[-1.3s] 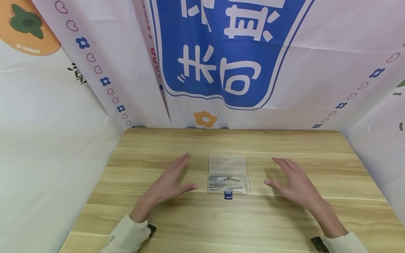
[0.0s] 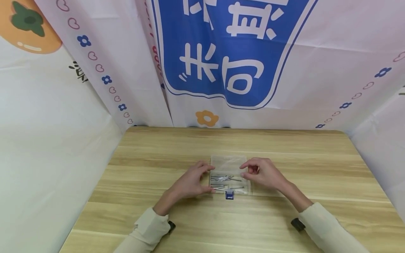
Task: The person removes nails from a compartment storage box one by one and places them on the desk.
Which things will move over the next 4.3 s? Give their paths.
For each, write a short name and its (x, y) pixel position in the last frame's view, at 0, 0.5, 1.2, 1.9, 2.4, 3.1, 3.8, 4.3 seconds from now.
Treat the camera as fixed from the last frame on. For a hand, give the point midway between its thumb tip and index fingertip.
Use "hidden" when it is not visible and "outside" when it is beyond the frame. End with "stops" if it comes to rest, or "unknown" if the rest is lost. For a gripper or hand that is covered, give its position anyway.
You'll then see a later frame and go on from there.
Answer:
silver metal nail: hidden hidden (233, 178) (234, 177) (241, 172) (267, 171) (276, 177) (273, 181)
right hand: (236, 172) (232, 178) (229, 179) (228, 180) (236, 174) (262, 173) (270, 179) (270, 180)

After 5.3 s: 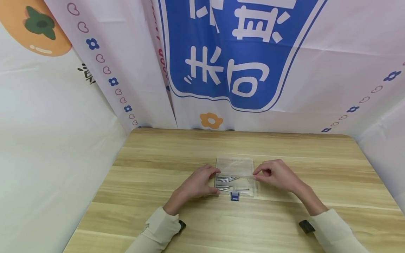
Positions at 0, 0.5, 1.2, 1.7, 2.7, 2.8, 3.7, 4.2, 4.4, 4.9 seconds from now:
silver metal nail: hidden hidden hidden hidden hidden hidden (234, 180) (234, 180) (234, 180) (244, 170)
right hand: (248, 177) (240, 181) (230, 180) (229, 180) (231, 182) (231, 182) (233, 182) (233, 182) (234, 182) (244, 171)

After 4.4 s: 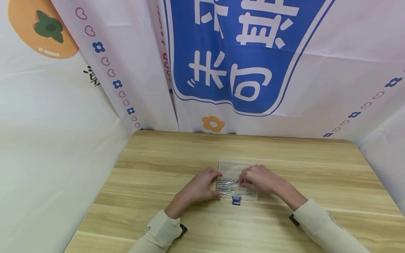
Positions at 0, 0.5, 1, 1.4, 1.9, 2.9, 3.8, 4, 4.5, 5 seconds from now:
silver metal nail: (237, 183) (247, 173) (268, 174) (279, 177) (282, 184) (287, 188) stops
right hand: (235, 185) (246, 174) (266, 174) (279, 179) (281, 183) (261, 176) (230, 181) (228, 183) stops

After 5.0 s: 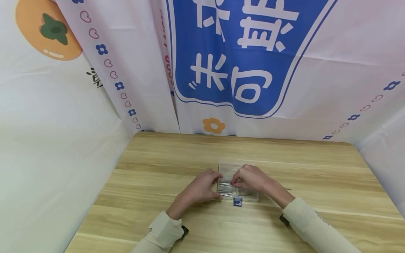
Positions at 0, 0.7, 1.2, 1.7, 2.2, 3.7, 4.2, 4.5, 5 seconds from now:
silver metal nail: hidden hidden (230, 184) (230, 184) (236, 181) (286, 179) (282, 185) stops
right hand: (227, 186) (227, 186) (227, 187) (227, 186) (232, 180) (282, 181) (278, 186) (278, 185) (269, 180)

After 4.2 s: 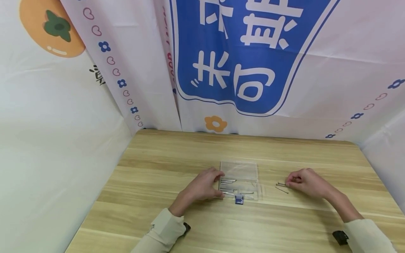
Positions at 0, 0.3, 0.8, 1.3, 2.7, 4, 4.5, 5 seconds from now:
right hand: (280, 184) (279, 183) (270, 179) (253, 178) (222, 182) stops

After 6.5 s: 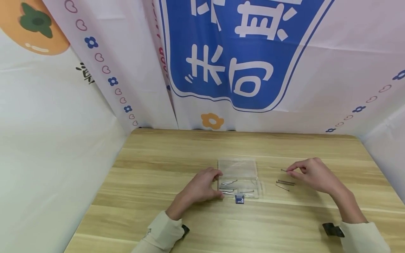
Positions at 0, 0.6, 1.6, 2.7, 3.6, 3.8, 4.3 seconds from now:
silver metal nail: (287, 171) (291, 174) (288, 180) (292, 182) stops
right hand: (282, 173) (286, 176) (283, 180) (265, 172) (235, 175) (232, 176) (226, 180)

